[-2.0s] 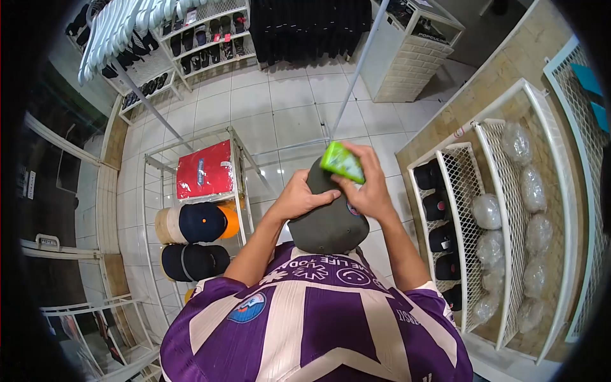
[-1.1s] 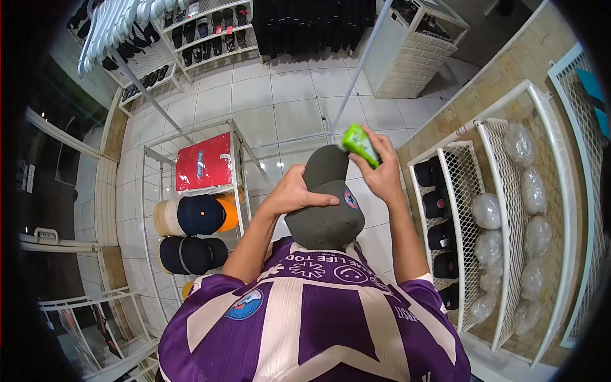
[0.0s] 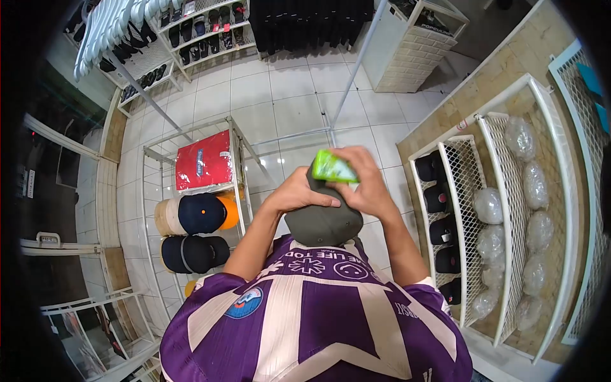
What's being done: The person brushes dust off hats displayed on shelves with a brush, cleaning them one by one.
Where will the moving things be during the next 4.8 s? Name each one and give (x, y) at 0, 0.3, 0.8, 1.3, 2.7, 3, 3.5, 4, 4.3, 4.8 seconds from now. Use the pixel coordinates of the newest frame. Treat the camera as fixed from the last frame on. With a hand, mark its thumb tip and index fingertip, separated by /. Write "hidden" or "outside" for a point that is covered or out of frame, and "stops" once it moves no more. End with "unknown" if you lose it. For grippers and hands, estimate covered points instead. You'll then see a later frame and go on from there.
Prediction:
olive green baseball cap with star patch: (324, 212) (323, 199) (317, 183) (320, 170) (422, 269) (435, 278) (429, 276) (425, 281) (424, 278) (428, 272)
lime green scrub brush: (334, 168) (349, 154) (363, 157) (381, 154) (450, 246) (463, 251) (455, 258) (435, 281) (441, 278) (448, 255)
left hand: (336, 205)/(338, 182) (331, 186)/(330, 175) (310, 160)/(317, 155) (298, 155)/(304, 145) (417, 281)/(416, 266) (424, 289)/(426, 273) (417, 289)/(420, 273) stops
right hand: (335, 182)/(334, 150) (340, 167)/(351, 136) (357, 164)/(373, 141) (375, 163)/(385, 143) (442, 257)/(455, 235) (458, 260)/(469, 240) (451, 265)/(459, 246) (440, 283)/(440, 272) (445, 281)/(448, 268) (446, 264)/(453, 244)

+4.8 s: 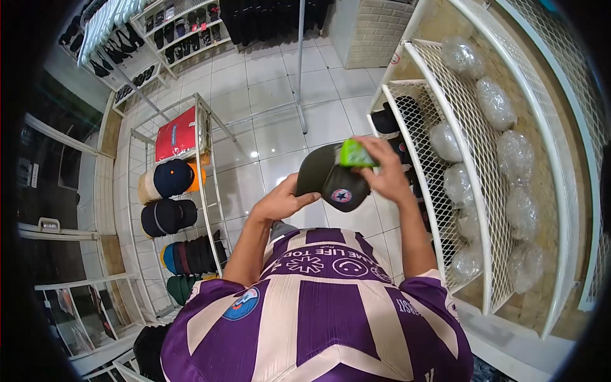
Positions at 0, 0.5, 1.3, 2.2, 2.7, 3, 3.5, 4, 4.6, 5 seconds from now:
olive green baseball cap with star patch: (333, 177) (340, 180) (335, 169) (339, 165) (329, 177) (326, 188) (322, 185) (296, 173) (240, 153) (219, 159)
lime green scrub brush: (356, 155) (373, 146) (388, 144) (374, 155) (361, 141) (358, 150) (380, 147) (319, 160) (263, 138) (231, 141)
left hand: (322, 196)/(326, 182) (323, 198)/(329, 183) (317, 194)/(321, 175) (323, 196)/(324, 175) (334, 165)/(341, 149) (330, 169)/(338, 164) (308, 160)/(322, 158) (296, 138)/(309, 146) (232, 119)/(250, 127) (214, 124)/(232, 133)
right hand: (360, 170)/(355, 139) (368, 160)/(372, 131) (383, 158)/(387, 134) (384, 171)/(369, 140) (359, 154)/(353, 126) (350, 163)/(361, 128) (365, 157)/(377, 130) (313, 172)/(327, 141) (255, 149)/(271, 118) (225, 152)/(241, 125)

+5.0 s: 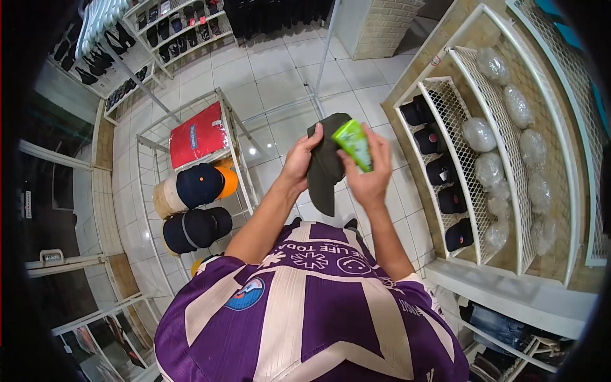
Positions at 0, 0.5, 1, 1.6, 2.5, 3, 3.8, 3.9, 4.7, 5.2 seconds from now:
olive green baseball cap with star patch: (326, 162) (319, 152) (316, 161) (314, 157) (325, 154) (327, 184) (324, 169) (320, 151) (319, 149) (333, 155)
lime green scrub brush: (353, 144) (320, 177) (352, 149) (337, 179) (351, 172) (353, 142) (350, 149) (322, 174) (312, 187) (373, 171)
left hand: (317, 123)/(337, 134) (306, 121)/(326, 129) (307, 122)/(329, 132) (294, 122)/(319, 125) (327, 160)/(328, 146) (328, 177)/(335, 161) (314, 142)/(326, 144) (307, 136)/(319, 135) (304, 130)/(318, 130) (317, 151)/(323, 141)
right hand: (342, 156)/(367, 128) (316, 190)/(323, 156) (341, 158)/(364, 130) (329, 189)/(340, 161) (339, 180)/(357, 156) (345, 152)/(363, 124) (339, 159)/(363, 133) (320, 184)/(332, 158) (312, 194)/(320, 165) (373, 165)/(372, 156)

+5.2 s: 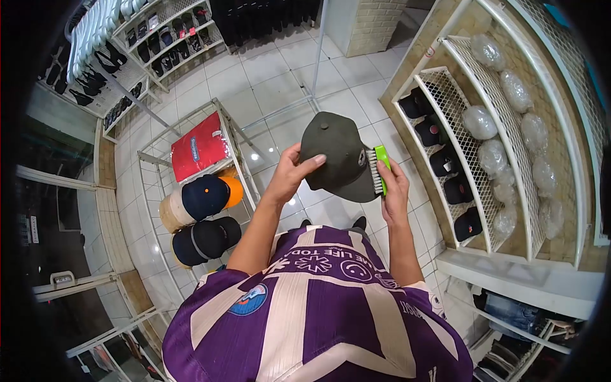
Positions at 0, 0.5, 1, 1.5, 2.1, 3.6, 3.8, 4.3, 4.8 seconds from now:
olive green baseball cap with star patch: (337, 158) (334, 171) (332, 178) (336, 185) (308, 188) (317, 183) (323, 184) (323, 188) (317, 185)
lime green scrub brush: (378, 170) (368, 153) (355, 157) (369, 141) (333, 146) (348, 150) (343, 152) (346, 143) (340, 156)
left hand: (321, 155)/(326, 145) (330, 165)/(336, 158) (331, 172)/(333, 164) (337, 186)/(341, 173) (312, 183)/(315, 168) (326, 193)/(327, 175) (324, 200)/(330, 180) stops
right hand: (378, 164)/(376, 155) (363, 157)/(380, 135) (347, 169)/(362, 136) (360, 147)/(372, 124) (327, 152)/(335, 128) (342, 158)/(354, 131) (336, 162)/(344, 129) (337, 150)/(349, 123) (330, 166)/(343, 137)

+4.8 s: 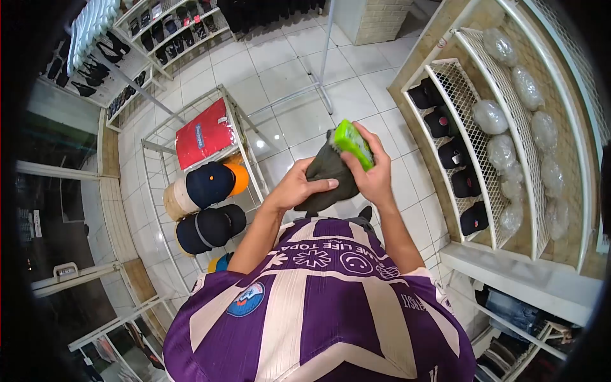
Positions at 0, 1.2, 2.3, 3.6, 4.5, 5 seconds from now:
olive green baseball cap with star patch: (327, 174) (326, 179) (317, 140) (330, 174) (331, 156) (333, 163)
lime green scrub brush: (352, 144) (348, 145) (383, 159) (363, 163) (383, 133) (349, 118)
left hand: (335, 188)/(337, 167) (332, 191)/(337, 176) (294, 153)/(302, 137) (319, 149)/(330, 145) (309, 153)/(299, 129) (327, 161)/(325, 155)
right hand: (342, 155)/(355, 125) (337, 157)/(349, 127) (375, 164)/(392, 144) (358, 178)/(367, 145) (371, 145)/(370, 137) (341, 124)/(365, 99)

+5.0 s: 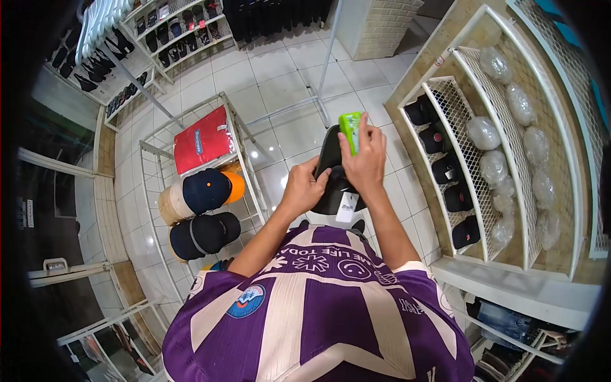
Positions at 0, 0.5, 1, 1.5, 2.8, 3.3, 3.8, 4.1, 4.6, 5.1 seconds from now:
olive green baseball cap with star patch: (332, 174) (338, 164) (335, 176) (339, 182) (330, 184) (330, 174) (329, 176) (331, 180) (332, 175) (320, 146)
lime green scrub brush: (350, 132) (327, 148) (355, 134) (335, 153) (337, 154) (357, 141) (351, 154) (339, 159) (364, 138) (426, 138)
left hand: (327, 172)/(325, 166) (318, 173)/(321, 154) (327, 175)/(331, 148) (329, 169)/(327, 159) (317, 153)/(315, 168) (315, 153)/(315, 163) (315, 154)/(316, 162) (316, 152)/(316, 158) (311, 157)/(309, 164) (284, 141)/(298, 137)
right hand: (342, 137)/(366, 114) (321, 150)/(340, 124) (344, 137)/(367, 118) (335, 160)/(345, 128) (329, 166)/(342, 135) (345, 150)/(366, 125) (344, 161)/(362, 135) (335, 167)/(348, 137) (354, 144)/(376, 120) (424, 134)/(439, 121)

